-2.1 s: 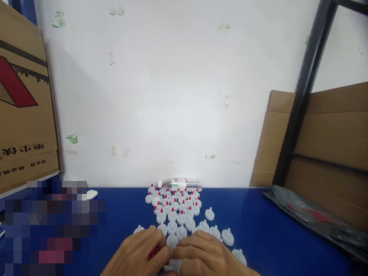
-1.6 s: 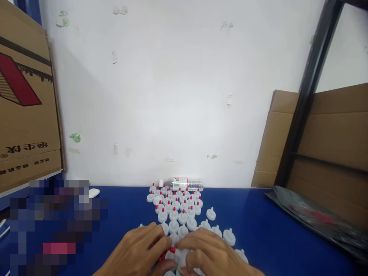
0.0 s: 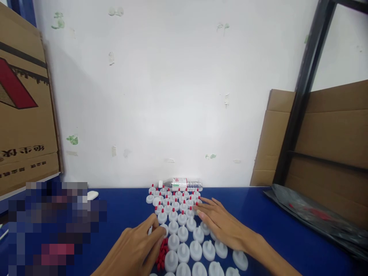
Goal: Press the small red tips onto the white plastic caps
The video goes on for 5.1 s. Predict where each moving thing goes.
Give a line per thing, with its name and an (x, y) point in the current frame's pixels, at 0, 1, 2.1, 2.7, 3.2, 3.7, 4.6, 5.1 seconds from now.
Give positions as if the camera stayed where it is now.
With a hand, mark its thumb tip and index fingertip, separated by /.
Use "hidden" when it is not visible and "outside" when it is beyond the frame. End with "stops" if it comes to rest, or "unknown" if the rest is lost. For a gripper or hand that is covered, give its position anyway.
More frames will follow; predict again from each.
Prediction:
white plastic cap: hidden hidden hidden hidden (177, 254) (203, 210) (204, 204) (204, 206)
right hand: (200, 216)/(191, 210) (193, 242)/(187, 244) (213, 190)/(208, 203) (207, 200)/(200, 198) (178, 265)/(178, 270) (203, 217)/(193, 219) (210, 198)/(206, 209) (199, 193)/(199, 203)

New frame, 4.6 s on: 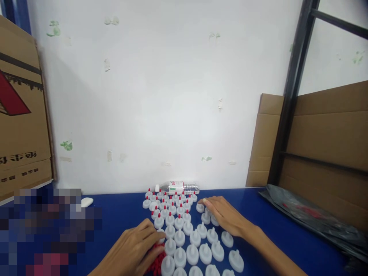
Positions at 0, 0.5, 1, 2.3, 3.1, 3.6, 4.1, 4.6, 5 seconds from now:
white plastic cap: hidden hidden (178, 198) (196, 200) stops
white plastic cap: hidden hidden hidden hidden hidden hidden hidden (168, 226) (156, 238)
left hand: (161, 245)/(168, 241) (151, 233)/(159, 238) unknown
right hand: (206, 201)/(202, 212) (195, 196)/(195, 206) (178, 208)/(175, 201) (193, 193)/(197, 199) (167, 221)/(164, 213) (164, 244)/(159, 230) (178, 219)/(167, 225) (163, 242)/(162, 225) (158, 246)/(162, 239)

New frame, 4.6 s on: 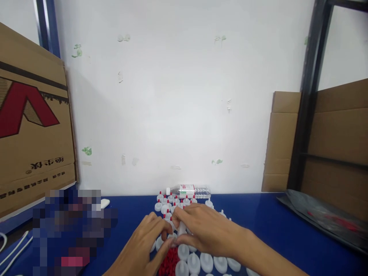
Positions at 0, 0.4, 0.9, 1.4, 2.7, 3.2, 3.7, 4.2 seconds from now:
white plastic cap: (182, 229) (170, 240) (194, 202) (201, 211) hidden hidden hidden hidden
white plastic cap: hidden hidden hidden hidden (189, 204) (157, 273) (172, 219) (201, 211)
left hand: (169, 237)/(170, 241) (165, 231)/(163, 246) (148, 249)/(145, 260) (155, 226)/(149, 245) (169, 242)/(166, 257) (149, 212)/(156, 214) (151, 216)/(157, 218) (154, 218)/(158, 222)
right hand: (177, 245)/(176, 228) (172, 249)/(176, 241) (190, 206)/(192, 206) (203, 216)/(202, 217) (185, 208)/(184, 206) (150, 275)/(152, 269) (168, 220)/(169, 224) (199, 208)/(200, 201)

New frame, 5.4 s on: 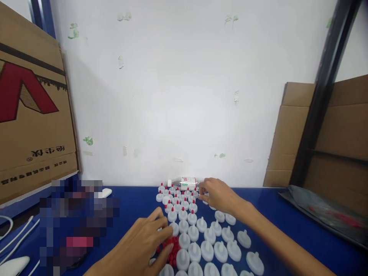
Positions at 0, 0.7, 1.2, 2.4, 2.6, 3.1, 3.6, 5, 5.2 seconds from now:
white plastic cap: hidden hidden hidden (174, 218) (174, 218) (173, 208) (200, 190) hidden hidden
left hand: (169, 242)/(168, 251) (165, 217)/(166, 223) (163, 223)/(161, 238) (173, 228)/(168, 235) (172, 224)/(170, 234) (173, 215)/(166, 233) (169, 234)/(170, 240) (162, 225)/(166, 227) (169, 234)/(170, 244)
right hand: (201, 196)/(201, 196) (187, 206)/(183, 199) (193, 198)/(177, 194) (177, 225)/(174, 227) (179, 222)/(174, 226) (177, 210)/(175, 215) (195, 191)/(196, 190) (190, 197)/(185, 200) (192, 198)/(192, 198)

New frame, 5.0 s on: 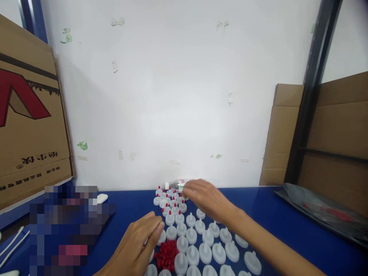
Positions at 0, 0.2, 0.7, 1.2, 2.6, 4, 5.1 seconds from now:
left hand: (159, 229)/(163, 231) (166, 238)/(168, 248) (160, 224)/(165, 232) (161, 223)/(164, 233) (163, 230)/(166, 236) (162, 222)/(162, 237) (148, 217)/(160, 210)
right hand: (187, 199)/(182, 203) (190, 200)/(190, 200) (183, 206)/(185, 210) (170, 238)/(169, 228) (185, 204)/(190, 208) (168, 237)/(164, 228) (183, 206)/(183, 213)

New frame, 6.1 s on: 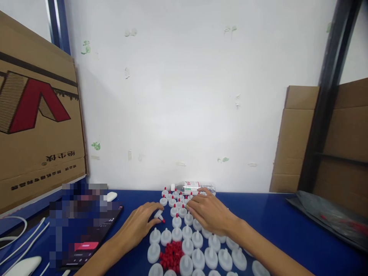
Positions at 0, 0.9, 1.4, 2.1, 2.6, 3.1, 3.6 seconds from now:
white cap with red tip: (159, 216) (178, 224) (178, 225) (207, 194) hidden hidden hidden
left hand: (159, 218)/(165, 210) (174, 224)/(177, 225) (171, 222)/(173, 233) (178, 252)/(179, 255) (175, 242)/(174, 255) (172, 230)/(174, 240) (166, 217)/(172, 214)
right hand: (189, 207)/(192, 214) (170, 239)/(167, 212) (173, 232)/(175, 222) (202, 193)/(204, 196) (210, 203)/(210, 206) (201, 197)/(207, 204) (179, 226)/(171, 223)

